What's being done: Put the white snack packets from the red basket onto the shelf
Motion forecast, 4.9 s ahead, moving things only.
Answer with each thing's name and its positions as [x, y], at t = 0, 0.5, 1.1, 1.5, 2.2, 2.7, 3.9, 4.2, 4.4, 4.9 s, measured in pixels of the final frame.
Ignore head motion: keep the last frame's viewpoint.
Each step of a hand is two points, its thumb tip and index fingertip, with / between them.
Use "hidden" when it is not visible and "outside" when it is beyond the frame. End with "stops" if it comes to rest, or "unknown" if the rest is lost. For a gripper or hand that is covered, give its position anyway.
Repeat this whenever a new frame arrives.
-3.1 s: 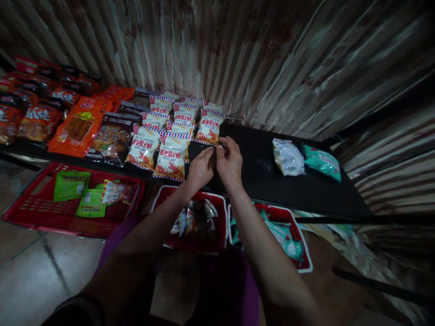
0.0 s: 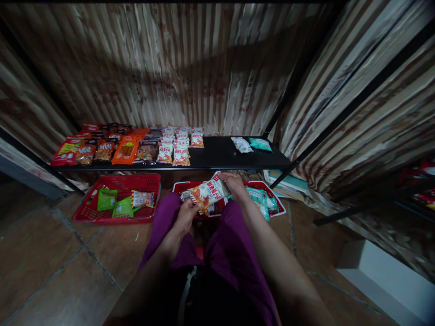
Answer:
white snack packet with striped edges: [206, 193] [210, 196] [202, 186] [198, 178] [202, 181] [198, 187] [204, 198] [207, 197] stops
left hand: [224, 206]/[221, 204] [221, 202]/[221, 203] [219, 198]/[217, 201] [218, 191]/[215, 193] [217, 193]/[217, 193] [214, 176]/[213, 176] [223, 187]/[221, 186] [226, 188]/[225, 186] [230, 195]/[228, 190] [232, 204]/[228, 198]
right hand: [240, 174]/[240, 178] [230, 178]/[232, 184] [240, 173]/[243, 166] [228, 193]/[229, 187] [230, 197]/[233, 191] [229, 202]/[231, 194] [237, 185]/[238, 184] [240, 183]/[241, 183] stops

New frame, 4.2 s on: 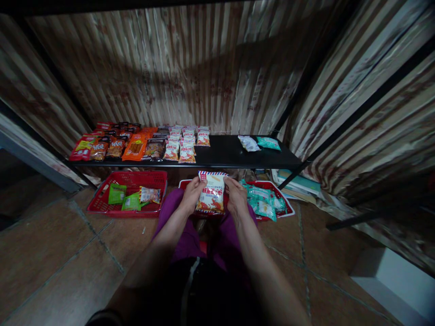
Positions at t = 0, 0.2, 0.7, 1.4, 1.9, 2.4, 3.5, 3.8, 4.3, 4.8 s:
white snack packet with striped edges: [211, 193] [213, 191] [214, 192] [202, 180] [206, 180] [212, 178] [200, 179] [204, 185] [216, 200] [213, 202]
left hand: [230, 184]/[229, 183] [234, 191]/[232, 186] [236, 200]/[233, 194] [224, 189]/[222, 185] [225, 193]/[223, 185] [225, 191]/[224, 185] [224, 189]/[223, 186] [225, 193]/[227, 189] [234, 210]/[237, 204] [229, 191]/[231, 191]
right hand: [244, 181]/[246, 181] [246, 180]/[248, 181] [245, 181]/[247, 181] [234, 193]/[233, 189] [237, 192]/[238, 189] [242, 190]/[243, 187] [224, 200]/[222, 190] [244, 187]/[245, 182] [250, 186]/[251, 190] [246, 188]/[246, 191]

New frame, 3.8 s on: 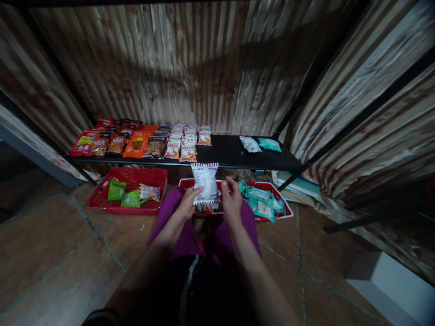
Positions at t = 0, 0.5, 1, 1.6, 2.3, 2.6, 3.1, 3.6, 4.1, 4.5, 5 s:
white snack packet with striped edges: [205, 183] [216, 198] [213, 200] [200, 188] [205, 186] [203, 195] [210, 193] [203, 188] [204, 185] [206, 186] [202, 192]
left hand: [225, 191]/[228, 188] [234, 208]/[237, 202] [230, 189]/[232, 189] [210, 176]/[211, 179] [211, 179]/[210, 179] [218, 182]/[217, 183] [220, 187]/[220, 188] [215, 184]/[212, 187] [209, 182]/[211, 182] [213, 185]/[212, 186] [210, 179]/[209, 184]
right hand: [245, 186]/[246, 181] [251, 185]/[252, 189] [247, 188]/[247, 190] [238, 193]/[237, 192] [243, 196]/[245, 193] [242, 198]/[242, 195] [248, 194]/[250, 192] [245, 199]/[238, 190] [242, 198]/[238, 192] [245, 194]/[241, 192] [239, 198]/[238, 197]

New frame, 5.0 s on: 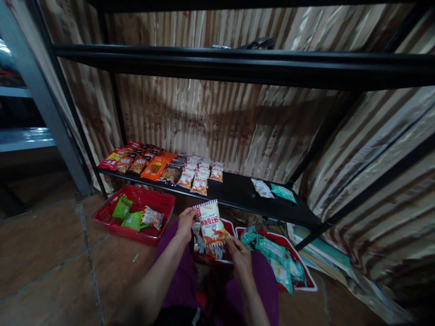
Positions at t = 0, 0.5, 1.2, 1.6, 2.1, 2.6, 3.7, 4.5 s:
white snack packet with striped edges: [211, 224] [222, 226] [233, 185] [233, 179] [230, 181] stops
white snack packet with striped edges: [262, 188] [262, 188] [262, 188] [262, 188] [262, 188] [262, 188] [268, 185] [251, 186]
left hand: [220, 212]/[218, 217] [234, 209]/[232, 216] [244, 190]/[240, 183] [241, 185]/[239, 178] [239, 191]/[240, 183] [239, 191]/[240, 182] [252, 199]/[258, 194] [255, 196]/[252, 190]
right hand: [247, 240]/[244, 239] [250, 230]/[252, 223] [251, 183]/[253, 185] [245, 182]/[251, 180] [242, 184]/[246, 182] [242, 185]/[245, 183] [281, 198]/[290, 193] [268, 197]/[269, 195]

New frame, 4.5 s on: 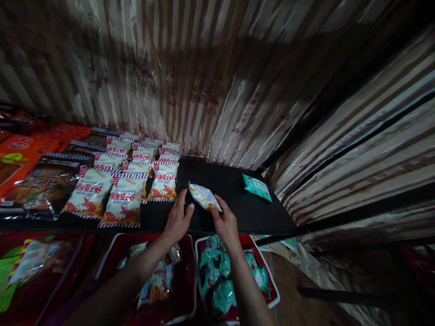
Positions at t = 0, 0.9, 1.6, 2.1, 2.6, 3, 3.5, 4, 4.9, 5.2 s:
white snack packet with striped edges: [204, 197] [202, 221] [198, 219] [190, 222] [179, 210] [192, 203] [188, 201] [197, 205] [182, 220] [182, 221]
left hand: [212, 208]/[208, 193] [218, 231]/[209, 205] [214, 224]/[209, 210] [205, 218]/[205, 215] [195, 204]/[195, 199] [205, 220]/[201, 203] [204, 215]/[201, 200] [195, 207]/[203, 199] [188, 201]/[183, 215] [187, 203]/[187, 215]
right hand: [234, 208]/[235, 198] [233, 215]/[227, 208] [226, 209]/[224, 209] [224, 207]/[218, 207] [200, 231]/[204, 229] [210, 223]/[214, 225] [219, 219]/[222, 214] [230, 229]/[221, 221] [201, 251]/[190, 244] [200, 251]/[192, 243]

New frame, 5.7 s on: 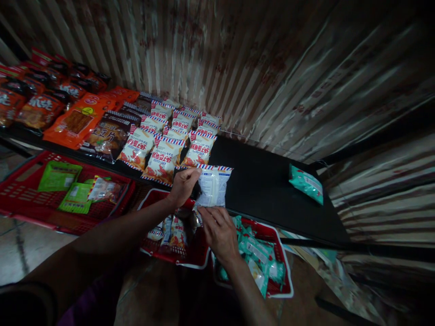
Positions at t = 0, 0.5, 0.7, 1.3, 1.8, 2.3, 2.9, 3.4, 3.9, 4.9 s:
white snack packet with striped edges: [213, 187] [216, 201] [220, 206] [238, 202] [232, 198] [224, 174] [225, 173] [227, 177] [217, 173] [203, 163]
left hand: [221, 174]/[215, 186] [230, 182]/[221, 194] [237, 189]/[232, 199] [249, 223]/[248, 205] [240, 215]/[243, 202] [235, 192]/[234, 178] [236, 194]/[233, 176] [230, 200]/[240, 181] [220, 199]/[234, 186] [207, 189]/[221, 175]
right hand: [226, 222]/[217, 211] [264, 199]/[258, 192] [262, 197]/[258, 198] [279, 196]/[278, 198] [279, 192]/[273, 195] [250, 199]/[250, 190] [250, 195]/[264, 180] [253, 196]/[258, 180] [239, 185]/[242, 176] [227, 174]/[228, 170]

